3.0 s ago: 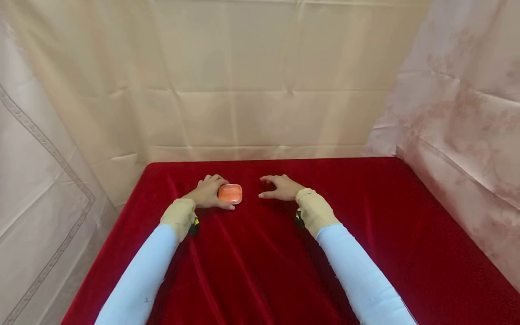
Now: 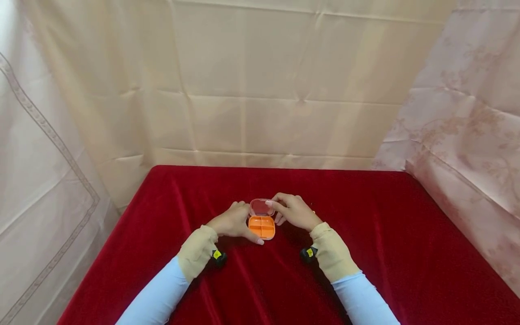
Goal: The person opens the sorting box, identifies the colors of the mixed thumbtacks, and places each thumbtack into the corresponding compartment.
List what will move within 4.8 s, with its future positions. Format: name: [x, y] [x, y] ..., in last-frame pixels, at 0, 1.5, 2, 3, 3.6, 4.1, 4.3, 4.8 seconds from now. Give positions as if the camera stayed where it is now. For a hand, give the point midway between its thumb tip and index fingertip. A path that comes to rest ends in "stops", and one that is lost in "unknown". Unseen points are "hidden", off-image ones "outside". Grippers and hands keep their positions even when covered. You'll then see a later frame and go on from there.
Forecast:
orange sorting box with clear lid: [262, 227] [256, 217] stops
yellow thumbtack: [314, 212] [311, 212] [310, 214] [309, 214] [310, 208] [305, 199] stops
left hand: [264, 231] [251, 224] stops
right hand: [269, 207] [314, 213] [312, 213] [312, 212] [312, 207] [306, 200] stops

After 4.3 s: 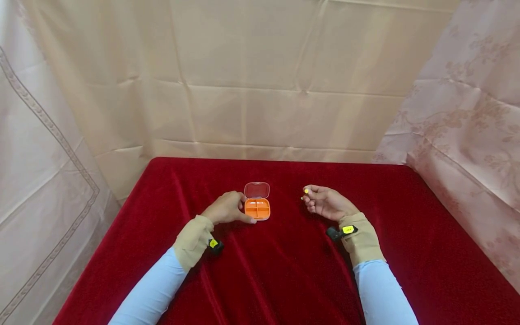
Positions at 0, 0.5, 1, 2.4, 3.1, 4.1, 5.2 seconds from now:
yellow thumbtack: [306, 190] [307, 190] [307, 189] [289, 194] [279, 199] [275, 201] [272, 203]
right hand: [308, 193] [309, 193] [309, 191] [290, 196] [280, 202] [276, 203] [273, 204]

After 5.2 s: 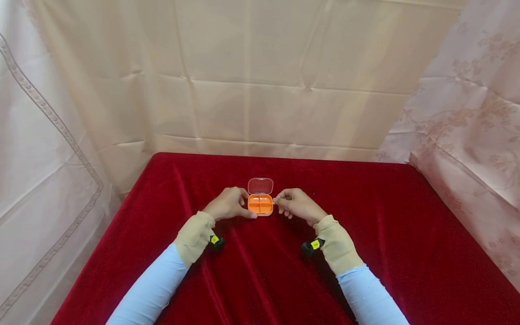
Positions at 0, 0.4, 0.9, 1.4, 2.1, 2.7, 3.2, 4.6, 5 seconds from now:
yellow thumbtack: [275, 200] [274, 200] [273, 202] [270, 203] [268, 205] [268, 205] [267, 205] [267, 209] [266, 210]
right hand: [276, 202] [276, 202] [274, 203] [272, 204] [270, 205] stops

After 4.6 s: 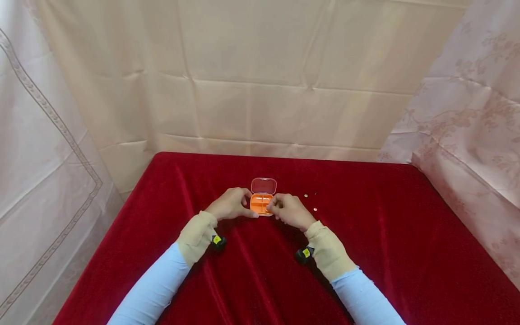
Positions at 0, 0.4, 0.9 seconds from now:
right hand: [270, 209] [270, 208] [308, 188]

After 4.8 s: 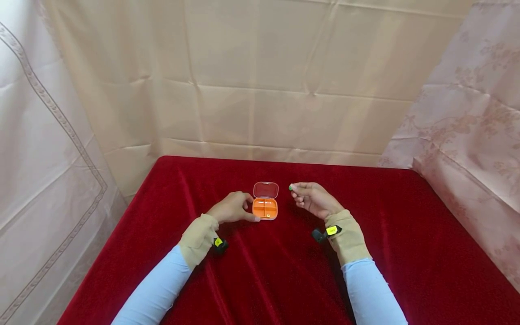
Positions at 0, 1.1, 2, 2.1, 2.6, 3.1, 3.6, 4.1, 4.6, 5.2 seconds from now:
pale green thumbtack: [291, 188] [287, 190] [283, 192] [283, 192] [281, 193] [279, 194] [276, 195] [275, 195] [272, 196] [268, 198]
right hand: [292, 188] [288, 190] [284, 193] [283, 193] [282, 193] [279, 195] [277, 196] [276, 196] [273, 198] [269, 199]

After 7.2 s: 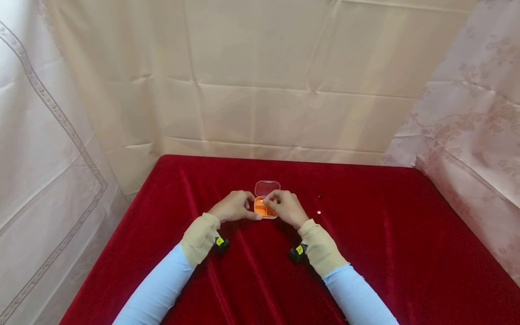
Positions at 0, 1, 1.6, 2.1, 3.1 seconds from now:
right hand: [265, 202] [321, 193] [322, 196] [319, 195] [316, 189]

